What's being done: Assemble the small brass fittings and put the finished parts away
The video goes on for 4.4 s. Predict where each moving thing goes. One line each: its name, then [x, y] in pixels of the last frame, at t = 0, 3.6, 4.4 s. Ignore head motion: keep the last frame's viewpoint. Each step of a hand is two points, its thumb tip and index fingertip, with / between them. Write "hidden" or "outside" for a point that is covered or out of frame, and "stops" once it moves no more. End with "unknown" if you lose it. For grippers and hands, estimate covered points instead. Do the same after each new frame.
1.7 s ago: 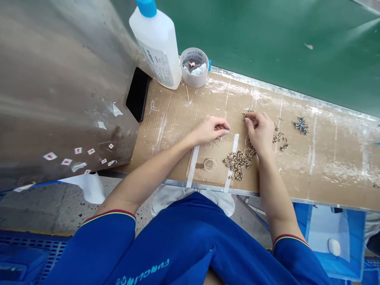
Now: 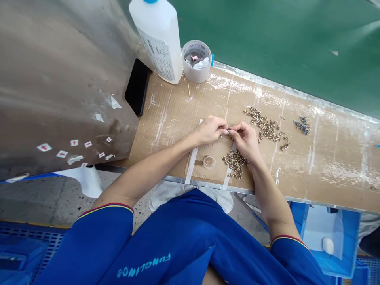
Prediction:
left hand: [226, 131]/[223, 135] [175, 179]/[171, 172] [221, 126]/[220, 126]
right hand: [228, 131]/[230, 133] [277, 124]/[268, 127] [210, 160]/[206, 164]

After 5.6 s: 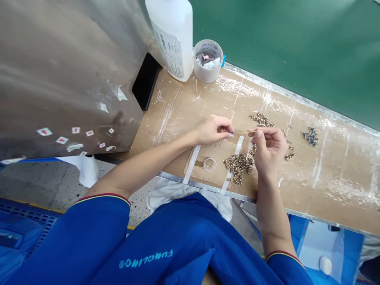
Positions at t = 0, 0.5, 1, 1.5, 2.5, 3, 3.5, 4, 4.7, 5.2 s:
small brass fitting: hidden hidden hidden hidden hidden [253, 117] [235, 129] [231, 132] stops
left hand: [230, 136]/[229, 136] [230, 138]/[229, 138] [229, 138]/[228, 139] [230, 138]/[229, 138] [228, 135]/[227, 135] [227, 136]/[228, 135] [227, 133]/[224, 135] stops
right hand: [257, 129]/[256, 133] [246, 131]/[245, 133] [244, 133]/[241, 135] [243, 135]/[241, 138] [242, 131]/[237, 128] [253, 118]/[247, 119] [234, 128]/[234, 130] [229, 132]/[230, 134] stops

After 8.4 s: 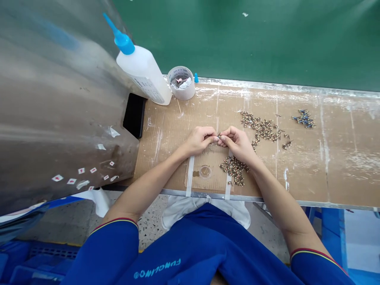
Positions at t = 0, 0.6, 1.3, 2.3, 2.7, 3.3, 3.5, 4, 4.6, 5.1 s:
right hand: [216, 137]/[221, 139] [217, 137]/[221, 140] [222, 133]/[223, 136] [297, 115]/[295, 119] [297, 112]/[292, 118] [285, 117]/[285, 121] [280, 118]/[281, 120] [278, 118]/[279, 121] stops

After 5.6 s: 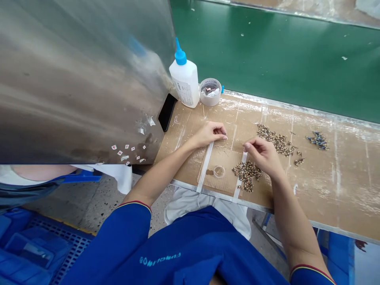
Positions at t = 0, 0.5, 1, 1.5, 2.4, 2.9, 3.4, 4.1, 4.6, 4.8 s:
thin wooden toothpick: hidden [219, 168] [217, 169] [222, 166] [239, 143] stops
tiny blue insert: [227, 137] [227, 139] [231, 144] [231, 145] stops
left hand: [226, 139]/[223, 137] [228, 142]/[223, 140] [232, 147]/[226, 145] [232, 147]/[227, 146] [234, 147]/[229, 147] [234, 148]/[228, 147] [234, 149]/[229, 147] [234, 147]/[233, 147] stops
right hand: [243, 144]/[246, 151] [216, 169]/[217, 169] [217, 170]/[215, 175] [221, 166]/[222, 169] [243, 139]/[243, 142] [240, 141]/[240, 143] [241, 141]/[240, 143] [242, 142]/[241, 144] [241, 143]/[239, 147] [240, 142]/[239, 147]

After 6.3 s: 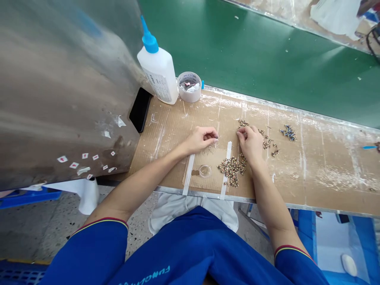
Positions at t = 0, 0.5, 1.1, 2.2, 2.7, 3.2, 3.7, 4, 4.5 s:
small brass fitting: hidden [232, 136] [222, 138] [217, 143] [221, 140] [220, 140] stops
left hand: [217, 141]/[216, 141] [217, 140]/[216, 140] [218, 141]/[217, 144] [215, 145]/[211, 148] [220, 142]/[219, 142] [218, 142]/[216, 146] [217, 142]/[216, 147] stops
right hand: [239, 133]/[237, 134] [232, 135]/[231, 138] [219, 139]/[223, 139] [217, 145]/[219, 147] [219, 139]/[221, 141] [219, 139]/[220, 141] [219, 140]/[220, 142] [216, 143]/[221, 146] [216, 141]/[220, 144]

